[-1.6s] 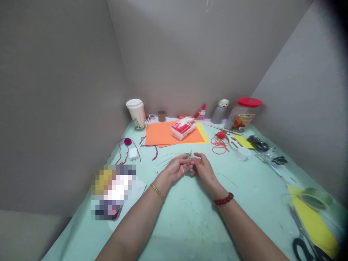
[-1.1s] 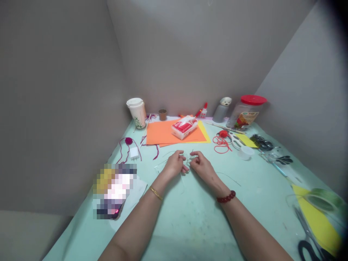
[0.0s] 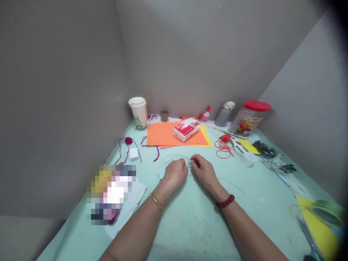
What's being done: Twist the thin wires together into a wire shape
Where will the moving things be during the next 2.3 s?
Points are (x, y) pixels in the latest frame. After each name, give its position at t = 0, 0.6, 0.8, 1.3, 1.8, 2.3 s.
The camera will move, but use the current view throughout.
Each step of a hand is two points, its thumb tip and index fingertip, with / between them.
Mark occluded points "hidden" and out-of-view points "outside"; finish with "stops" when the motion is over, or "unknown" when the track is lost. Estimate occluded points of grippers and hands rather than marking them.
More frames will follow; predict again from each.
right hand: (194, 164)/(191, 160) (198, 167)/(193, 165) (200, 163)/(196, 163) (191, 163)/(192, 168) (192, 163)/(193, 166) (201, 165)/(201, 172)

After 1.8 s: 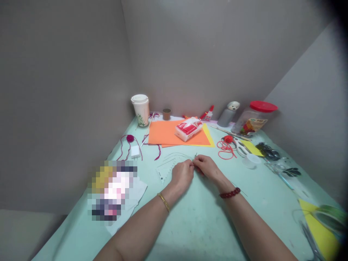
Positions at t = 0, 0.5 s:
right hand: (194, 163)/(195, 166) (203, 166)/(203, 173)

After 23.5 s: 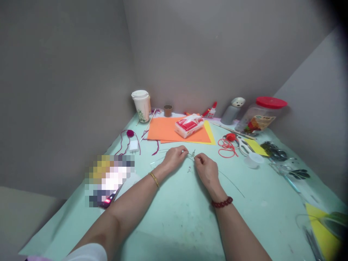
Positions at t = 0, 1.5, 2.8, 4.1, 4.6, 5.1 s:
left hand: (186, 153)/(189, 154) (183, 146)/(184, 148) (188, 158)/(189, 161) (186, 145)/(187, 143) (185, 145)/(186, 143) (178, 144)/(178, 145)

